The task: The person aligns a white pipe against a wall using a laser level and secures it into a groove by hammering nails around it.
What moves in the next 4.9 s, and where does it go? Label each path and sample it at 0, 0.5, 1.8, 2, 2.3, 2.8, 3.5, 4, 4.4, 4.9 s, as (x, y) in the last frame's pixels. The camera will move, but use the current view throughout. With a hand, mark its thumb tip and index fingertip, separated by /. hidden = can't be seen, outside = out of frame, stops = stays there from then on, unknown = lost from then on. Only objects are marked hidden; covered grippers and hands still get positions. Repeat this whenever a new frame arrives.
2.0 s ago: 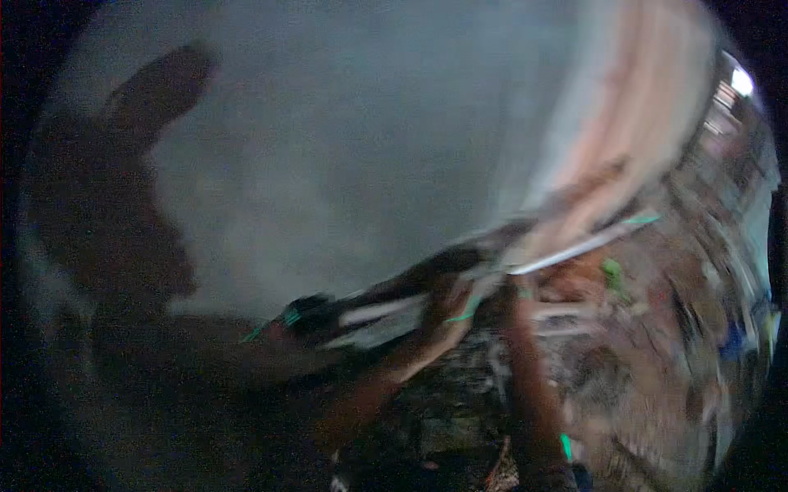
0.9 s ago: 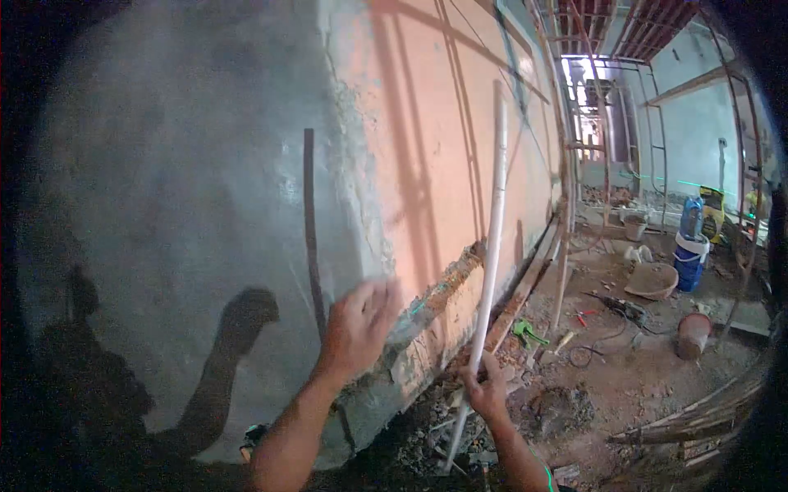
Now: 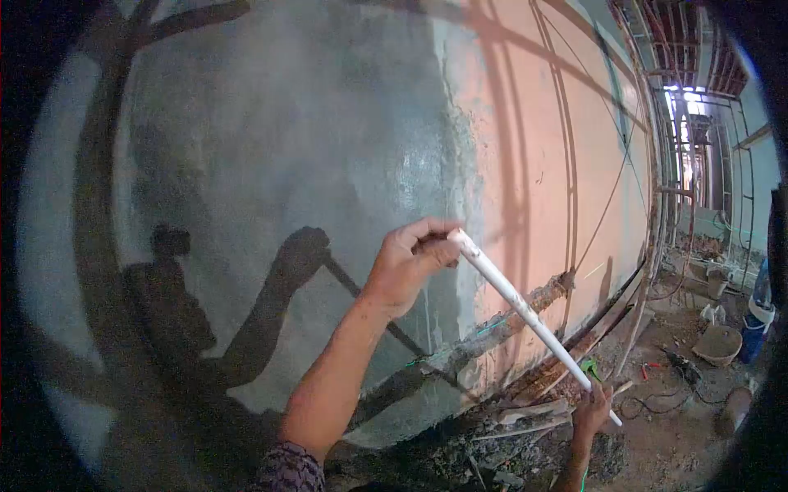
white PVC pipe: (537, 323) (558, 374) (552, 400) (527, 399) (491, 395) (452, 370) (435, 364) (444, 364) (455, 348) (455, 351)
left hand: (456, 242)/(461, 226) (515, 355)/(514, 334) (443, 407)/(448, 397) (410, 410)/(411, 405) (362, 417)/(366, 414) (354, 406)/(359, 410) (350, 403)/(358, 406) (361, 403)/(363, 406) (358, 408)/(363, 407) (361, 402)/(367, 401)
right hand: (589, 391)/(596, 379) (593, 395)/(603, 390) (613, 393)/(608, 394) (586, 387)/(584, 390) (524, 384)/(524, 387) (486, 359)/(485, 360) (467, 353)/(468, 352) (463, 366)/(466, 362) (463, 351)/(466, 345) (469, 352)/(471, 348)

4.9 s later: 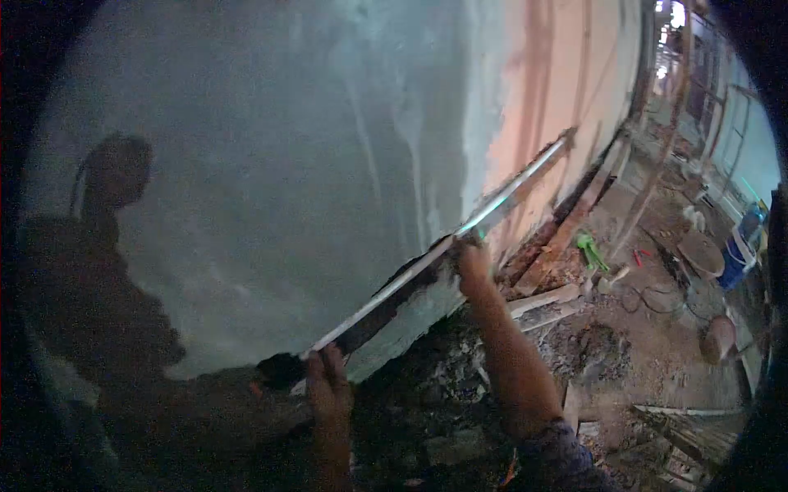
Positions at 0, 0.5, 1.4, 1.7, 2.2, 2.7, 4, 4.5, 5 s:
white PVC pipe: (451, 241) (422, 267) (424, 269) (419, 272) (419, 273) (422, 270) (446, 256) (441, 259) (436, 260)
left hand: (324, 358)/(331, 348) (322, 357)/(328, 349) (343, 370)/(333, 362) (315, 369)/(308, 367) (327, 367)/(322, 364) (375, 348)/(378, 349) (368, 312)/(381, 317) stops
right hand: (466, 238)/(466, 230) (445, 260)/(447, 249) (418, 277)/(428, 268) (415, 281)/(431, 268) (412, 284)/(432, 270) (414, 280)/(427, 274) (395, 321)/(395, 318) (396, 329)/(391, 320) (394, 328)/(388, 319)

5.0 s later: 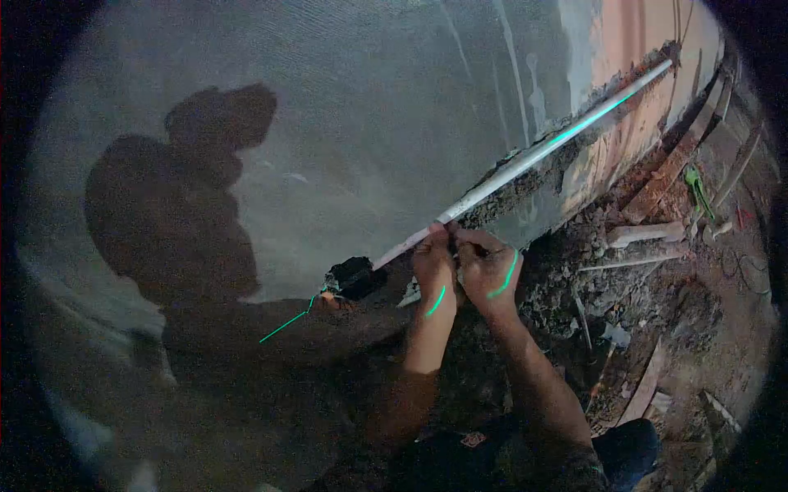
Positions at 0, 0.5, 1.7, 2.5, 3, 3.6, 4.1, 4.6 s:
white PVC pipe: (529, 160) (540, 153) (557, 137) (552, 148) (540, 154) stops
wooden-handled hammer: (659, 408) (659, 408) (659, 408) (718, 339) (566, 328) (477, 285) (475, 283) (461, 279)
right hand: (473, 242)/(468, 230) (470, 258)/(472, 241) (668, 422)/(679, 413) (697, 384)/(710, 370) (517, 325)/(523, 321) (462, 325)/(468, 318) (458, 322)/(463, 317) (453, 319)/(459, 311)

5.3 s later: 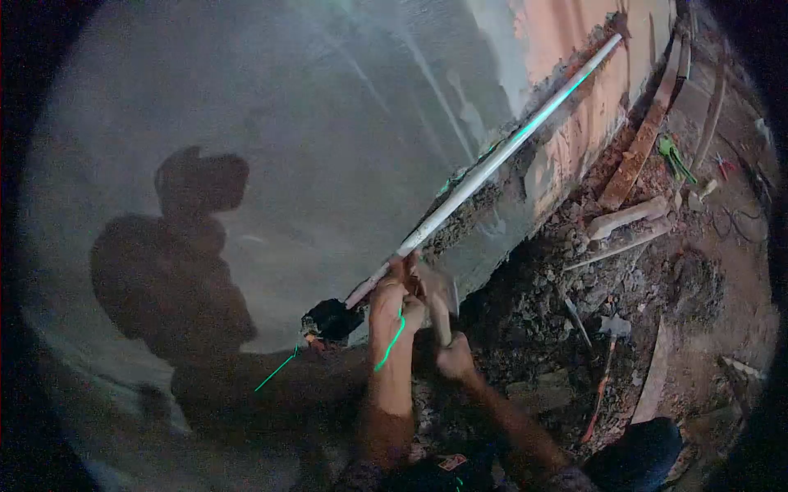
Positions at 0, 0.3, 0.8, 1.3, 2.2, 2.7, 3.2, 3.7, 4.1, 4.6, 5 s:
wooden-handled hammer: (438, 305) (476, 330) (508, 305) (496, 309) (495, 355) (515, 366) (433, 306) (445, 315) (486, 350) (429, 309) (466, 316)
left hand: (398, 258)/(413, 258) (397, 259)/(415, 260) (398, 258)/(420, 271) (396, 267)/(402, 289) (391, 271)/(403, 293) (391, 272)/(399, 293) (388, 274)/(399, 294) (389, 274)/(400, 294) (387, 275)/(395, 293) (388, 271)/(396, 287) (393, 269)/(403, 290)
right hand: (445, 344)/(449, 341) (460, 371)/(466, 368) (490, 353)/(497, 352) (484, 357)/(494, 357) (454, 353)/(459, 352) (445, 347)/(449, 342) (430, 347)/(434, 337) (432, 343)/(436, 340) (426, 344)/(430, 333) (430, 341)/(432, 327) (442, 327)/(445, 317)

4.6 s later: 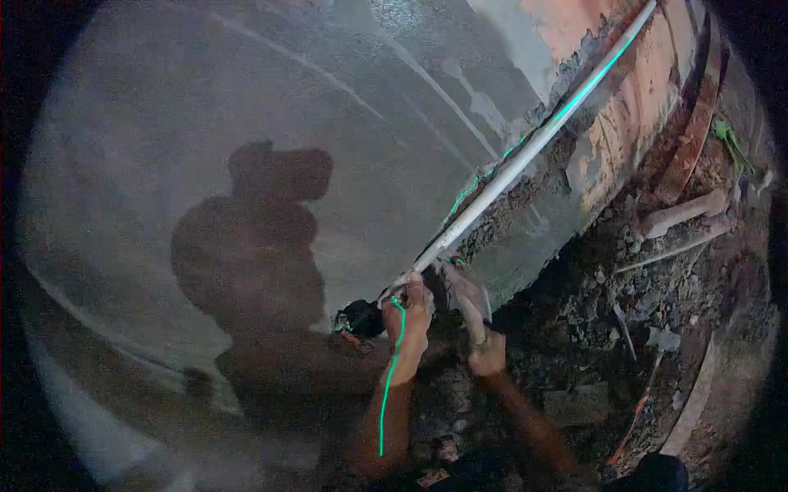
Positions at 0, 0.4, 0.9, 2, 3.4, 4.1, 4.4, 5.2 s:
white PVC pipe: (524, 157) (521, 158) (520, 166) (554, 137) (533, 161) stops
wooden-handled hammer: (470, 307) (503, 319) (473, 298) (499, 303) (683, 344) stops
left hand: (417, 273)/(427, 289) (421, 271)/(432, 292) (418, 274)/(428, 282) (422, 275)/(433, 287) (518, 351)/(519, 354) (532, 366)/(531, 364) (536, 367)/(535, 366) (564, 352)/(565, 343)
right hand: (466, 342)/(470, 328) (474, 330)/(480, 319) (475, 347)/(480, 333) (495, 355)/(502, 348) (692, 373)/(695, 376) (688, 371)/(691, 372) (688, 371)/(691, 375) (594, 346)/(589, 346)

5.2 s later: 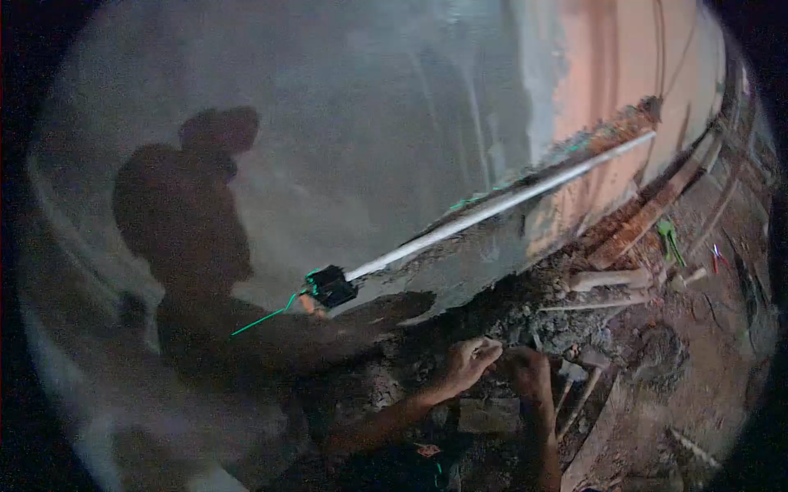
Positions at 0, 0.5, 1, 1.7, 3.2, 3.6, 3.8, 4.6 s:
white PVC pipe: (507, 202) (507, 202) (491, 214) (500, 211) (507, 199) (513, 196) (512, 197) (506, 200)
wooden-handled hammer: (587, 384) (587, 384) (587, 384) (587, 384) (587, 384) (595, 376) (595, 360) (439, 312)
left hand: (502, 349)/(501, 346) (423, 298)/(414, 294) (408, 290)/(402, 287) (409, 276)/(407, 267) (419, 259)/(421, 249) stops
right hand: (523, 353)/(518, 354) (515, 267)/(513, 263) (489, 210)/(487, 213) (491, 207)/(491, 209) (560, 408)/(572, 412) (581, 401)/(590, 402) (576, 385)/(577, 388) (436, 325)/(439, 320)

